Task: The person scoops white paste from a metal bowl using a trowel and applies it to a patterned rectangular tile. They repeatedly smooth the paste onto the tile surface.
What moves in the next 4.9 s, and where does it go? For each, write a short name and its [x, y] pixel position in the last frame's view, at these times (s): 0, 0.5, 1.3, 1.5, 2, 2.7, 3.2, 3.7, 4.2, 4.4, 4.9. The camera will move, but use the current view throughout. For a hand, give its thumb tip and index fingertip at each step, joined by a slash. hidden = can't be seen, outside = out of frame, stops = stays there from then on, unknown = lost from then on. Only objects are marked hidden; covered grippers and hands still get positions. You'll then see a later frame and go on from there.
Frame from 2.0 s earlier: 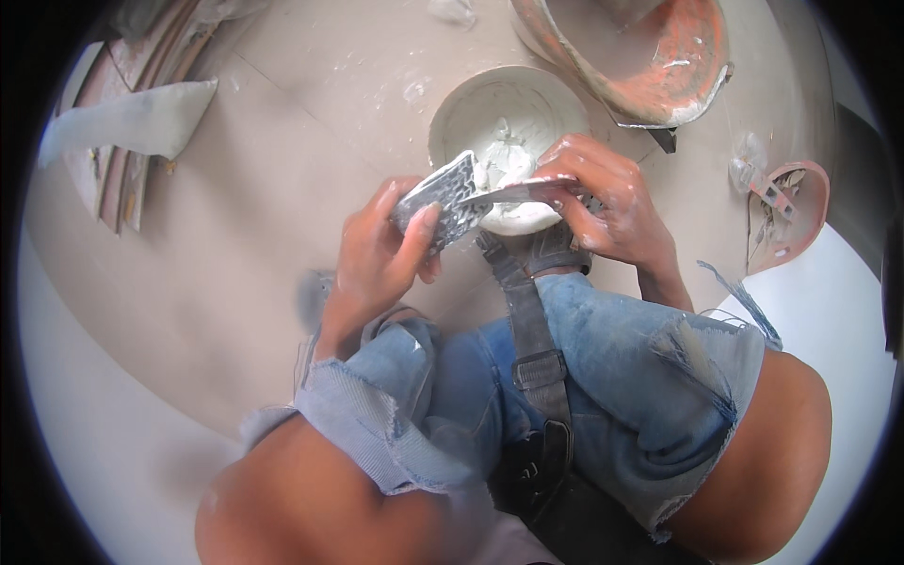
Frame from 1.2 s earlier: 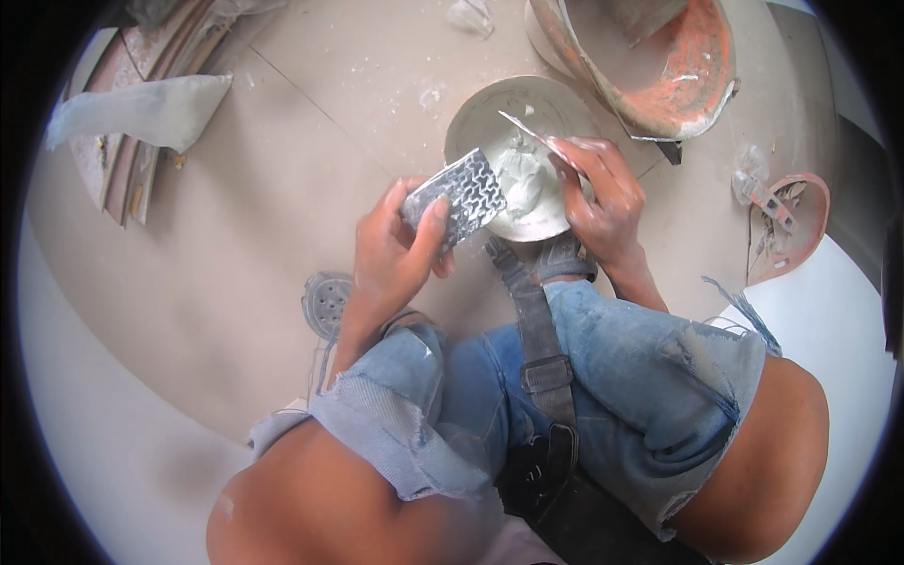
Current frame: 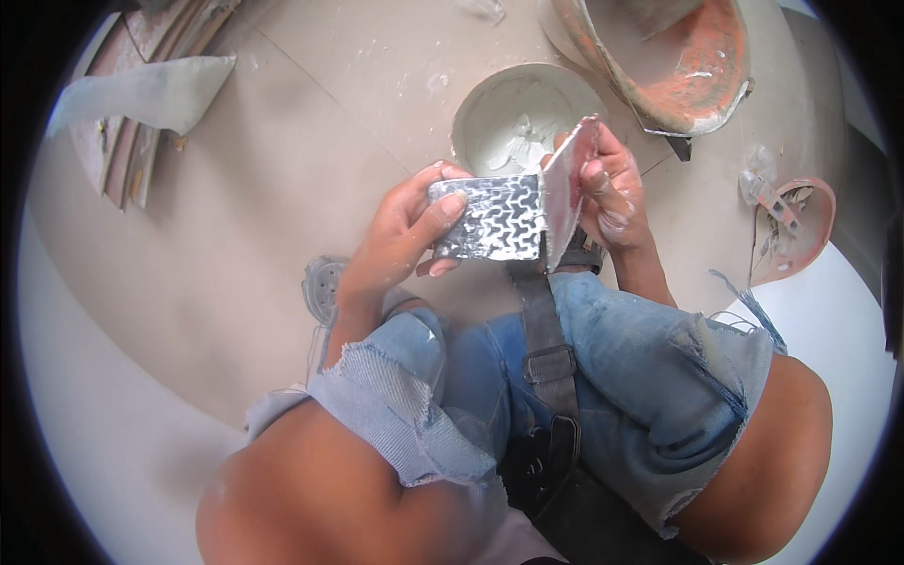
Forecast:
black-and-white patterned rectangular plate: [486, 218] [451, 189] [462, 214] [456, 196] [479, 213] [475, 160] [477, 158] [482, 164] [501, 207] [506, 216] [474, 183]
red paste-covered scraper: [566, 189] [570, 215] [623, 197] [584, 234] [597, 190] [580, 181] [573, 212] [564, 181] [601, 197] [570, 208] [616, 204]
left hand: [461, 193]/[473, 192] [408, 170]/[442, 156] [427, 189]/[461, 197] [422, 171]/[444, 175] [458, 197]/[463, 195] [459, 157]/[460, 153] [462, 155]/[461, 150] [473, 162]/[470, 157] [475, 178]/[488, 182] [490, 185]/[504, 190] [452, 169]/[460, 165]
right hand: [595, 157]/[564, 133] [576, 207]/[579, 174] [614, 208]/[634, 194] [607, 248]/[624, 227] [610, 199]/[610, 184] [585, 191]/[594, 179] [573, 212]/[577, 197] [581, 188]/[584, 168] [614, 186]/[608, 147] [588, 189]/[562, 148] [615, 203]/[620, 176]

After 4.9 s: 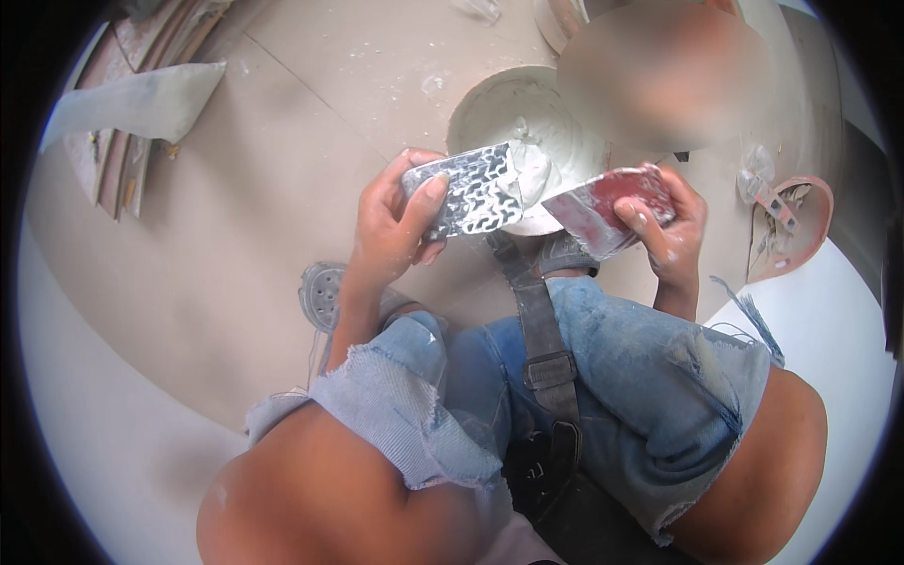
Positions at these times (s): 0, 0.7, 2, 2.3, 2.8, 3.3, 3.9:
black-and-white patterned rectangular plate: [465, 192] [468, 212] [430, 62] [461, 54] [454, 64] [462, 58] [462, 58]
red paste-covered scraper: [610, 209] [571, 155] [561, 109] [557, 100] [497, 144] [499, 125] [536, 143]
left hand: [441, 179]/[450, 173] [455, 203]/[457, 197] [414, 74]/[417, 69] [440, 63]/[437, 65] [437, 66]/[435, 71] [434, 60]/[437, 70] [438, 57]/[445, 68]
right hand: [609, 208]/[613, 180] [575, 162]/[584, 139] [576, 141]/[573, 100] [564, 144]/[558, 98] [518, 172]/[501, 137] [513, 155]/[497, 123] [509, 161]/[492, 129]

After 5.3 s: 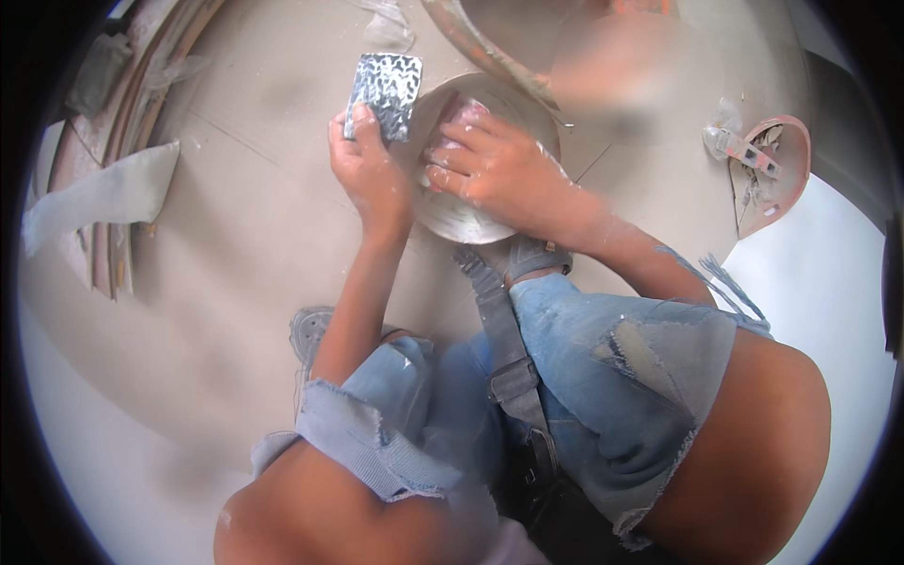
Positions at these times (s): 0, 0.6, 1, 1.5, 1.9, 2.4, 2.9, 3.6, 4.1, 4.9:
black-and-white patterned rectangular plate: [383, 96] [378, 102] [375, 104] [390, 93] [387, 96] [373, 110] [373, 113] [374, 116] [369, 113] [385, 96]
red paste-covered scraper: [456, 133] [458, 146] [469, 173] [483, 122] [446, 161] [447, 169] [436, 129] [439, 168] [459, 201] [461, 158]
right hand: [449, 183]/[441, 171] [451, 193]/[438, 181] [475, 204]/[454, 180] [488, 149]/[478, 120] [449, 191]/[434, 170] [484, 182]/[458, 167] [455, 154]/[443, 127] [470, 173]/[450, 163] [507, 192]/[468, 188] [480, 170]/[474, 156]

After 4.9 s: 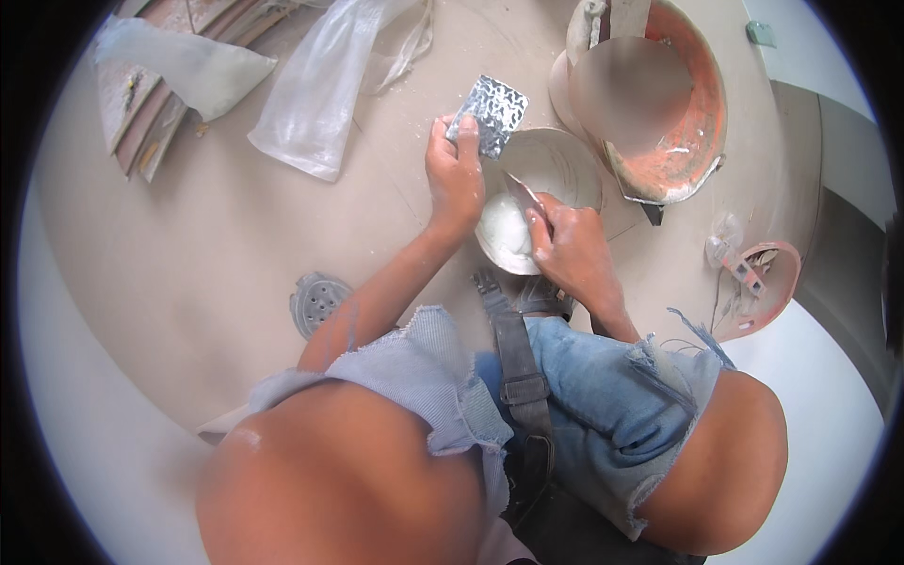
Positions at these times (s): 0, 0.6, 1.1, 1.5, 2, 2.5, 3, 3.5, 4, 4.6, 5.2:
black-and-white patterned rectangular plate: [489, 116] [488, 113] [488, 114] [497, 111] [478, 113] [485, 114] [467, 143] [446, 178] [482, 234] [484, 226] [489, 228]
red paste-covered scraper: [525, 195] [506, 197] [548, 227] [532, 208] [530, 193] [525, 223] [591, 218] [594, 219] [590, 229] [573, 237] [559, 234]
left hand: [465, 116]/[473, 119] [467, 115]/[475, 117] [470, 115]/[477, 119] [470, 113]/[479, 117] [461, 112]/[469, 118] [465, 112]/[471, 118] [457, 109]/[471, 109] [421, 172]/[431, 173] [464, 222]/[467, 225] [470, 211]/[475, 217] [478, 222]/[482, 220]
right hand: [539, 211]/[535, 198] [529, 216]/[506, 198] [584, 248]/[553, 227] [557, 225]/[528, 205] [560, 205]/[539, 184] [559, 234]/[539, 215] [616, 237]/[618, 208] [615, 243]/[634, 216] [612, 258]/[641, 242] [585, 268]/[614, 259] [564, 261]/[588, 257]

